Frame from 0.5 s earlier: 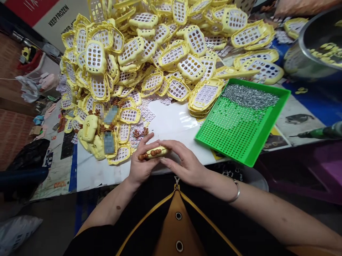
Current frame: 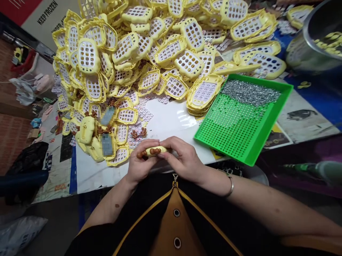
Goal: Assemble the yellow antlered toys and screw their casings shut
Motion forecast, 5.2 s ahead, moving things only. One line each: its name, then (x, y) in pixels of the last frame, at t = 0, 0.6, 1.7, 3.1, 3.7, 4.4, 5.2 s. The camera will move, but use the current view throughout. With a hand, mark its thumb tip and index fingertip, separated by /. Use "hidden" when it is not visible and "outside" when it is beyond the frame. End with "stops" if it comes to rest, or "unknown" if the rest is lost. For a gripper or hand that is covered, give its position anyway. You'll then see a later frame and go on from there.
yellow antlered toy phone: (154, 151) (161, 148) (163, 155) (159, 156) (158, 152) (150, 148) (172, 132)
left hand: (162, 157)/(158, 145) (161, 153)/(160, 141) (157, 160)/(163, 150) (155, 161)/(156, 151) (156, 157)/(154, 146) (150, 153)/(149, 148) (152, 146)/(152, 141)
right hand: (161, 153)/(160, 151) (169, 150)/(166, 144) (164, 160)/(160, 150) (165, 159)/(164, 153) (162, 156)/(161, 148) (154, 160)/(149, 152) (159, 149)/(167, 150)

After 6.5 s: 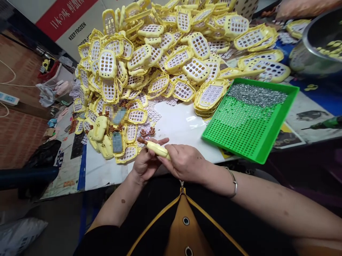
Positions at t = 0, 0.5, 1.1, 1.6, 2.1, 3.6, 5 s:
yellow antlered toy phone: (159, 150) (158, 150) (155, 147) (155, 142) (166, 150) (194, 142) (225, 135)
electric screwdriver: (331, 123) (331, 123) (331, 123) (331, 123) (331, 123) (331, 123) outside
left hand: (154, 151)/(158, 145) (159, 155)/(153, 135) (145, 140)/(150, 141) (151, 143)/(151, 134) (162, 155)/(162, 146) (199, 133)/(201, 130) (236, 129)/(230, 124)
right hand: (159, 158)/(165, 154) (160, 158)/(169, 156) (158, 158)/(166, 150) (162, 151)/(161, 147) (178, 150)/(179, 148) unknown

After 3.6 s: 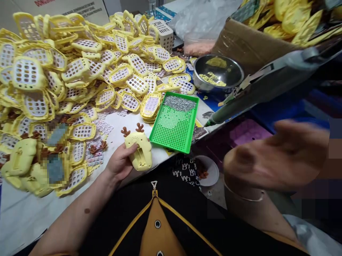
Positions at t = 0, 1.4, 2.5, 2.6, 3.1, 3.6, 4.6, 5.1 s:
yellow antlered toy phone: (139, 151) (162, 140) (163, 135) (163, 136) (163, 136) (164, 137) (162, 130) (163, 131)
electric screwdriver: (262, 87) (231, 86) (202, 69) (205, 70) (210, 77) (210, 82) (230, 82) (215, 72)
left hand: (140, 143)/(144, 139) (167, 134)/(166, 130) (169, 130)/(167, 124) (169, 130)/(167, 124) (170, 130)/(169, 125) (171, 130)/(170, 126) (165, 122)/(163, 118) (167, 124)/(165, 120)
right hand: (230, 144)/(286, 117) (199, 105)/(200, 96) (218, 93)/(211, 88) (212, 95)/(206, 88) (188, 112)/(190, 108) (200, 118)/(194, 106) (195, 102)/(194, 97) (209, 100)/(208, 87)

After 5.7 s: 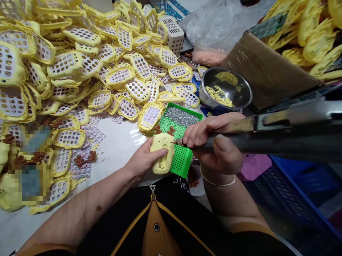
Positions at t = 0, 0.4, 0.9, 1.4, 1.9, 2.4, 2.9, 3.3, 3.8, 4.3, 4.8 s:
yellow antlered toy phone: (162, 153) (161, 153) (162, 154) (162, 169) (162, 179) (155, 153) (152, 148) (151, 146) stops
electric screwdriver: (267, 134) (268, 143) hidden (304, 177) (311, 207) (260, 130) (241, 131) (267, 174) (255, 189) (258, 201) (246, 147)
left hand: (169, 149)/(166, 137) (169, 148)/(167, 137) (170, 150)/(168, 138) (173, 163)/(171, 155) (175, 173)/(173, 166) (160, 151)/(159, 138) (156, 147)/(153, 135) (156, 145)/(155, 136) (158, 145)/(155, 137) (158, 145)/(156, 139) (154, 142)/(153, 135)
right hand: (214, 141)/(213, 131) (197, 153)/(198, 144) (232, 186)/(235, 157) (185, 179)/(188, 165) (226, 218)/(216, 196) (205, 133)/(205, 126) (194, 132)/(196, 126) (232, 175)/(229, 161) (197, 188)/(196, 174) (216, 208)/(204, 188) (193, 148)/(193, 139)

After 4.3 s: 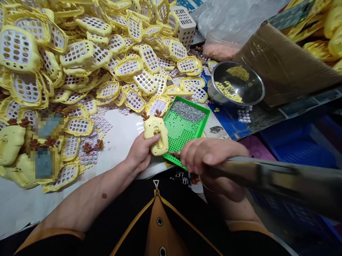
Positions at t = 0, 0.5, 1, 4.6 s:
electric screwdriver: (267, 178) (256, 137) (248, 135) (213, 169)
yellow antlered toy with circuit board: (44, 163) (44, 163) (44, 163) (27, 180)
left hand: (164, 135)/(162, 129) (160, 131)/(158, 126) (160, 131)/(159, 125) (62, 167)/(30, 156)
right hand: (222, 186)/(212, 167) (199, 138)/(200, 128) (193, 136)/(194, 126) unknown

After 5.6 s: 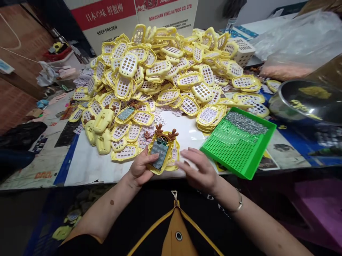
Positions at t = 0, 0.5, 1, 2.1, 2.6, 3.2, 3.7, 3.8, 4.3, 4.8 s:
yellow antlered toy with circuit board: (159, 154) (167, 164) (148, 146) (166, 142) (165, 155) (166, 151) (169, 150) (168, 151) (172, 153) (172, 152)
yellow casing shell with white keypad: (173, 154) (184, 166) (179, 150) (211, 113) stops
left hand: (161, 155)/(163, 143) (166, 168)/(169, 152) (136, 138)/(152, 136) (167, 148)/(164, 133) (165, 148)/(161, 138) (169, 155)/(164, 145) (174, 155)/(169, 143) (176, 161)/(171, 144) (175, 163)/(170, 135) (173, 155)/(172, 142)
right hand: (183, 166)/(176, 159) (187, 170)/(170, 151) (183, 152)/(175, 139) (164, 158)/(165, 134) (161, 159)/(166, 157) (176, 153)/(170, 151) (173, 151)/(169, 149) (172, 152)/(167, 148) (167, 155)/(163, 152) (174, 152)/(168, 150)

